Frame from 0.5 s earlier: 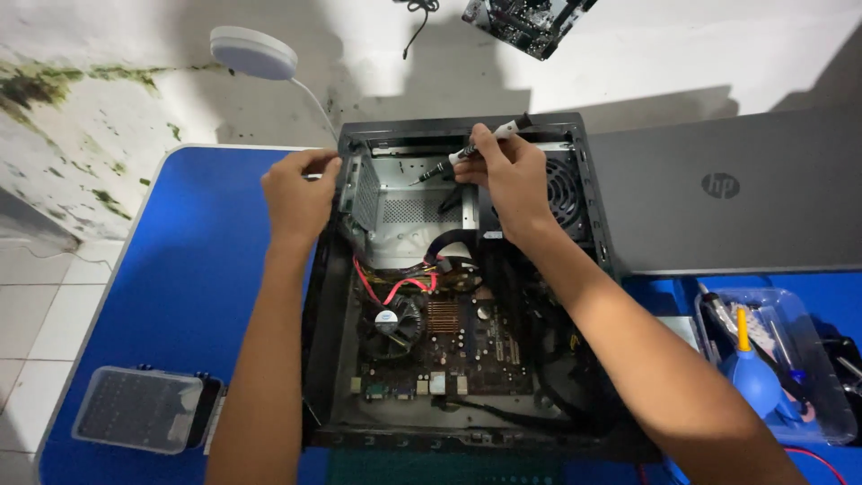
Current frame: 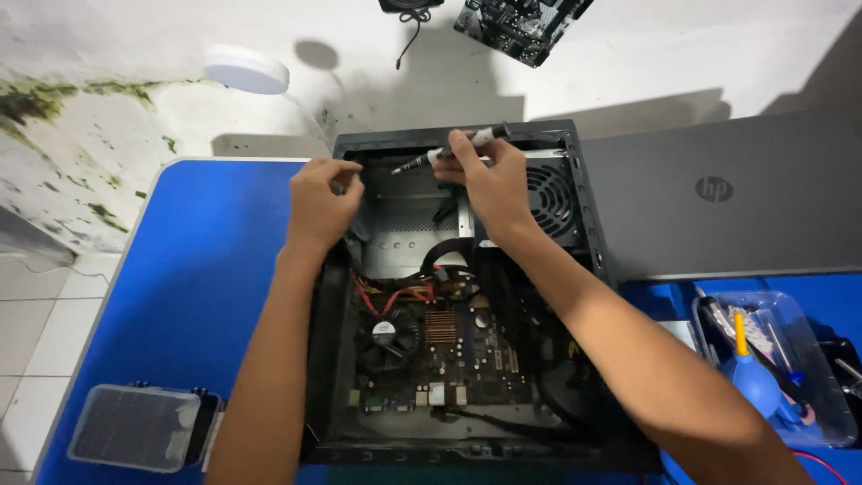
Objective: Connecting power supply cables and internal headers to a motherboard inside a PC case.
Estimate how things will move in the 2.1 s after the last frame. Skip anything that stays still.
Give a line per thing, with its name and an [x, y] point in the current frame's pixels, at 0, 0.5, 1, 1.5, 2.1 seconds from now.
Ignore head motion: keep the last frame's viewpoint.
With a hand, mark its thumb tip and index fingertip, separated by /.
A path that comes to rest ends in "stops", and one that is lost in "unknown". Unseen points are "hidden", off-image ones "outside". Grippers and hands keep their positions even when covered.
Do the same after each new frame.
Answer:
black and white screwdriver: [451, 150] [423, 131] [419, 140] [418, 142] [420, 148]
left hand: [356, 177]/[360, 170] [359, 170]/[359, 152] [365, 175]/[355, 167] stops
right hand: [453, 134]/[452, 142] [431, 111]/[428, 121] [425, 120]/[425, 130] [420, 125]/[420, 131] [423, 134]/[417, 140]

